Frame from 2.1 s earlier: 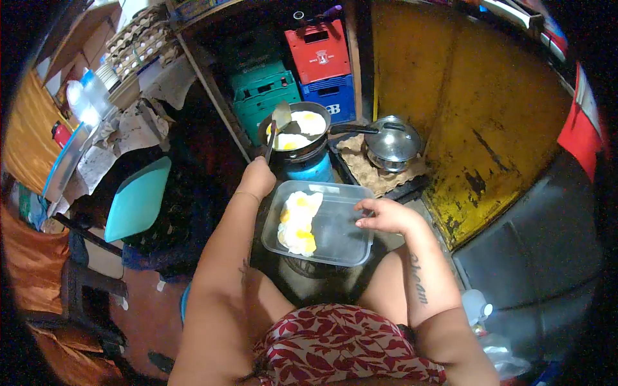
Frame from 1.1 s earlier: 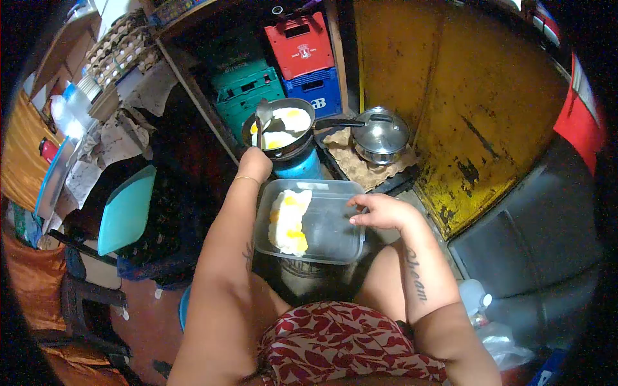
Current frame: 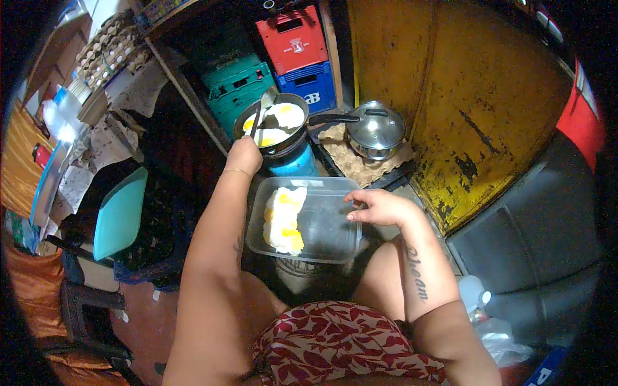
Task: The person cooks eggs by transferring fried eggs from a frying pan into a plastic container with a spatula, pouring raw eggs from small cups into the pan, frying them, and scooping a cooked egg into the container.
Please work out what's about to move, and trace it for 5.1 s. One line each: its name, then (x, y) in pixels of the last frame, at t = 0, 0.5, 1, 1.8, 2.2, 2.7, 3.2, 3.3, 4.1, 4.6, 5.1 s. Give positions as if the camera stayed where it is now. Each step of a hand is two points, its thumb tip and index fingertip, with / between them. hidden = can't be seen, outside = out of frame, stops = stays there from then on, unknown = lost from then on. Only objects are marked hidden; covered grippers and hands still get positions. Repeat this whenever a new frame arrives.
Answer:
metal spatula: (260, 116) (252, 125) (252, 123) (258, 114) (265, 117) (260, 119) (247, 135) (244, 144) (243, 161) (255, 139) (250, 153)
left hand: (251, 151)/(250, 148) (248, 165)/(246, 162) (254, 159)/(251, 157) (249, 146)/(249, 145) (251, 153)/(251, 151) (249, 158)/(249, 153) (242, 182)/(237, 172) (236, 188)/(232, 176) (221, 197)/(226, 187) (242, 181)/(239, 167) (223, 196)/(227, 183)

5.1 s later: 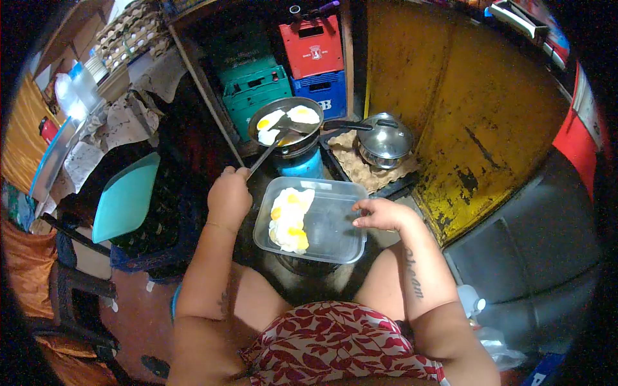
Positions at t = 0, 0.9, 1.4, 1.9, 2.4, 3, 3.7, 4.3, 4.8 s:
metal spatula: (271, 148) (273, 129) (274, 129) (276, 132) (275, 143) (275, 142) (238, 130) (242, 140) (238, 144)
left hand: (241, 187)/(246, 174) (251, 170)/(252, 160) (252, 168)/(254, 158) (252, 167)/(254, 157) (249, 176)/(251, 166) (253, 174)/(254, 163) (245, 181)/(240, 174) (251, 184)/(246, 176) (252, 187)/(247, 181)
right hand: (356, 225)/(355, 210) (357, 226)/(356, 211) (357, 227)/(356, 211) (359, 223)/(359, 207) (357, 225)/(356, 208) (358, 225)/(357, 209) (352, 229)/(353, 214) (347, 235)/(350, 220) (344, 241)/(347, 224)

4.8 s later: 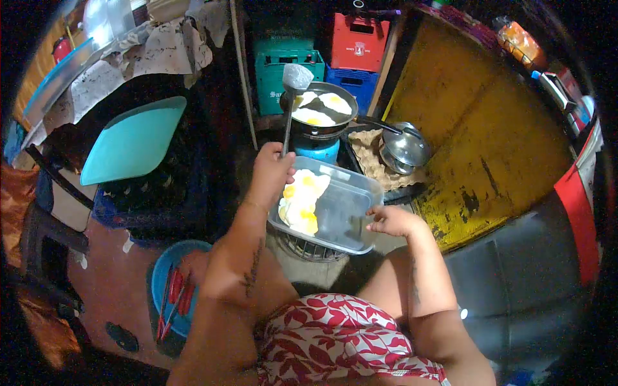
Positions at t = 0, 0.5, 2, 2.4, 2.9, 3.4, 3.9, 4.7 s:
metal spatula: (291, 109) (285, 119) (289, 103) (282, 110) (304, 100) (315, 105) (299, 94) (291, 102)
left hand: (294, 156)/(288, 149) (287, 160)/(279, 151) (275, 154)/(273, 138) (244, 136)/(251, 127) (270, 98)/(269, 98) (279, 102)/(282, 104) (259, 114)/(266, 99) (286, 135)/(281, 129)
right hand: (368, 230)/(370, 215) (353, 237)/(355, 216) (356, 225)/(353, 209) (359, 228)/(355, 210) (364, 227)/(362, 209) stops

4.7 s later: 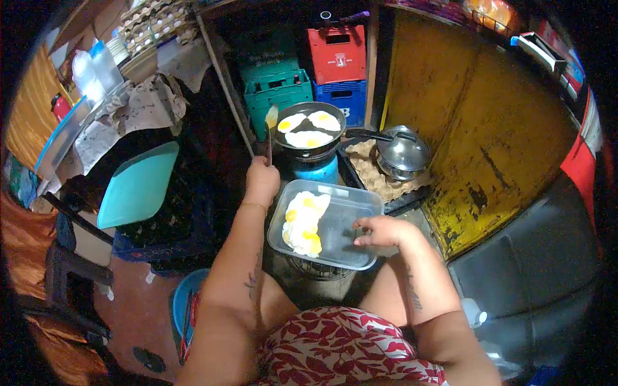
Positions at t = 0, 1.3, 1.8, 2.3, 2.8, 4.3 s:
metal spatula: (270, 133) (279, 139) (285, 136) (267, 129) (264, 135) (262, 138)
left hand: (270, 166)/(266, 161) (262, 170)/(260, 163) (271, 165)/(268, 157) (258, 176)/(254, 167) (262, 180)/(258, 173) (258, 186)/(253, 177)

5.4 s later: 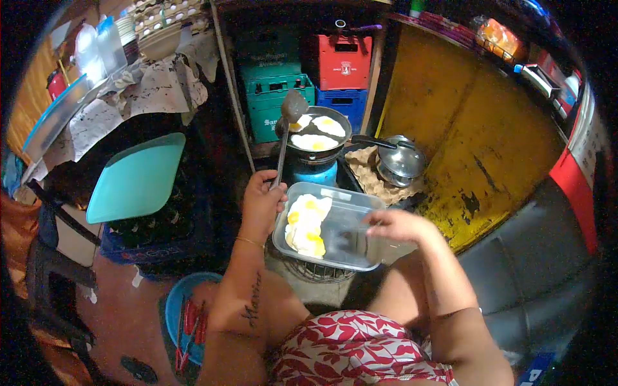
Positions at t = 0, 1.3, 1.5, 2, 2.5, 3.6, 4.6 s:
metal spatula: (286, 135) (300, 145) (319, 142) (341, 139) (333, 133) (300, 148) (289, 137)
left hand: (284, 185)/(275, 174) (288, 172)/(287, 170) (298, 166)/(299, 165) (332, 149)/(331, 152) (320, 147)/(320, 149) (305, 169)/(303, 164) (283, 167)/(282, 164)
right hand: (368, 234)/(365, 225) (385, 233)/(385, 221) (385, 234)/(385, 222) (386, 233)/(384, 222) (389, 233)/(387, 223) (382, 235)/(381, 225) (381, 236)/(380, 223)

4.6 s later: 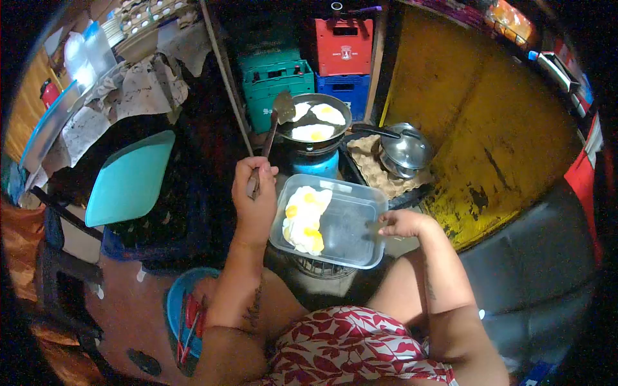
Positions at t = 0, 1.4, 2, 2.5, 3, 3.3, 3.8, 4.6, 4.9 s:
metal spatula: (272, 133) (270, 139) (285, 141) (274, 139) (280, 130) (287, 127) (288, 135) (292, 124) (294, 123)
left hand: (267, 165)/(266, 163) (261, 162)/(260, 161) (277, 167)/(276, 163) (260, 158)/(260, 157) (263, 140)/(261, 140) (262, 140)/(261, 140) (245, 154)/(246, 152) (269, 138)/(269, 137) (279, 137)/(278, 136)
right hand: (380, 234)/(380, 220) (380, 235)/(383, 222) (382, 235)/(384, 220) (385, 234)/(386, 220) (381, 234)/(383, 220) (383, 232)/(382, 219) (391, 228)/(389, 217) stops

